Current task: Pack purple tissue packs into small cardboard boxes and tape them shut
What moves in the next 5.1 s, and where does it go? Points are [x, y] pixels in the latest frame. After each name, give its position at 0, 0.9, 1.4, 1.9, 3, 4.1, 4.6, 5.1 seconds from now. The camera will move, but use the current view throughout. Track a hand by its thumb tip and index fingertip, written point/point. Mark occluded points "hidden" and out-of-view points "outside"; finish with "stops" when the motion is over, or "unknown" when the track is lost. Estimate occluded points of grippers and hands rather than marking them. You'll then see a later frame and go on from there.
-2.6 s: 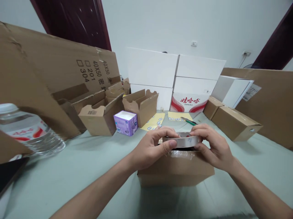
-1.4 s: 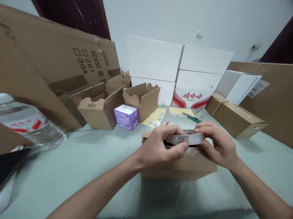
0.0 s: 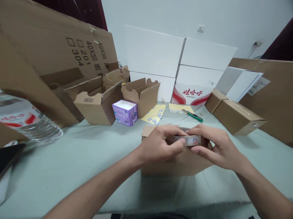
clear tape roll: [185, 139] [194, 139] [191, 138] [190, 139] [192, 132] [188, 135] [189, 134] [192, 135]
left hand: [185, 143]/[190, 143] [184, 139]/[191, 138] [184, 141]/[191, 140] [182, 141]/[193, 142] [173, 125]/[176, 128] [174, 130]/[169, 136] [165, 131]/[162, 137] [157, 134]/[156, 139]
right hand: [190, 146]/[187, 138] [210, 140]/[202, 143] [196, 144]/[200, 146] [198, 148]/[199, 149] [200, 138]/[196, 131] [194, 140]/[187, 129] [194, 134]/[198, 140] [205, 135]/[197, 123]

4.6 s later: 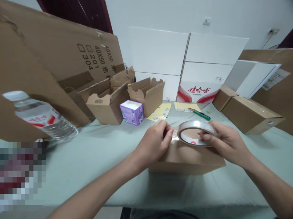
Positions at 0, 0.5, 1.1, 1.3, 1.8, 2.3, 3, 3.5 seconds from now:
clear tape roll: [197, 133] [200, 134] [200, 135] [191, 138] [198, 132] [206, 140] [205, 131] [204, 132]
small brown cardboard box: [185, 156] [185, 156] [185, 156] [185, 156] [186, 151] [189, 150] stops
green utility knife: [200, 114] [200, 114] [200, 114] [200, 114] [200, 114] [200, 114] [194, 118] [194, 121]
left hand: [172, 130]/[168, 136] [164, 133]/[163, 138] [165, 134]/[165, 138] [163, 132]/[161, 137] [182, 167]/[181, 144] [185, 139]/[193, 134] [194, 133]/[198, 126] [193, 133]/[196, 127]
right hand: [202, 133]/[206, 139] [214, 134]/[205, 122] [203, 136]/[193, 126] unknown

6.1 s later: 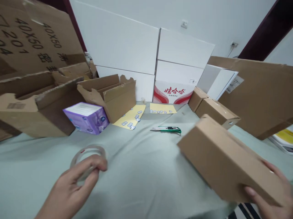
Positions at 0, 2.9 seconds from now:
clear tape roll: [88, 162] [26, 189]
small brown cardboard box: [229, 161] [105, 182]
left hand: [99, 166]/[102, 167] [100, 218]/[104, 186]

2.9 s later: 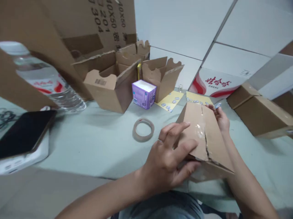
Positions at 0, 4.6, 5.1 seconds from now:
purple tissue pack: [144, 94] [144, 93] [234, 77]
left hand: [196, 163]/[195, 144] [152, 97]/[139, 80] unknown

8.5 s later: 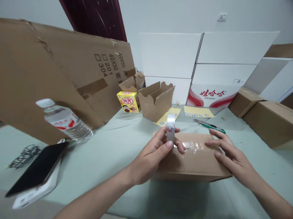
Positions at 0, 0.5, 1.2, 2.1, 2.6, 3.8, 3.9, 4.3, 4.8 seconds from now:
clear tape roll: [171, 131] [177, 129] [187, 137] [185, 133] [179, 144] [173, 147] [174, 147] [167, 147] [166, 150]
small brown cardboard box: [192, 157] [197, 164] [197, 164] [197, 164] [197, 164] [188, 165] [185, 165] [186, 160] [191, 159]
left hand: [175, 139]/[179, 133] [177, 132]/[181, 118] [179, 154]/[186, 154] [192, 128]/[191, 118] [183, 135]/[180, 127] [177, 141]/[177, 132] [175, 142]/[175, 130] [163, 149]/[165, 141] [157, 159]/[159, 156]
right hand: [213, 150]/[206, 145] [188, 151]/[181, 146] [208, 122]/[209, 127] [200, 135]/[204, 139] [192, 145]/[195, 149] [193, 150]/[185, 151] [190, 168]/[179, 154] [197, 186]/[186, 147] [210, 129]/[211, 125]

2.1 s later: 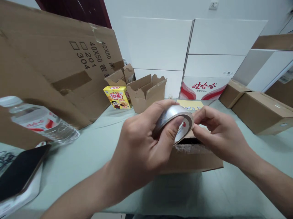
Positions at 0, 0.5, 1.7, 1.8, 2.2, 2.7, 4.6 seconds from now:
clear tape roll: [175, 125] [170, 137] [164, 140] [165, 140] [158, 141] [158, 144] [126, 149]
small brown cardboard box: [190, 156] [190, 156] [181, 156] [178, 157] [179, 152] [184, 151] [184, 151]
green utility knife: [202, 118] [202, 118] [202, 118] [202, 118] [202, 118] [199, 118] [190, 124]
left hand: [181, 119]/[181, 109] [174, 128]/[171, 120] [167, 135]/[168, 125] [166, 135]/[166, 123] [154, 144]/[156, 135] [148, 154]/[150, 151] [125, 137]/[121, 145]
right hand: [191, 126]/[195, 130] [184, 137]/[187, 140] [185, 142]/[177, 144] [182, 160]/[171, 147] [189, 176]/[179, 139] [202, 120]/[203, 116] [201, 131]/[199, 127]

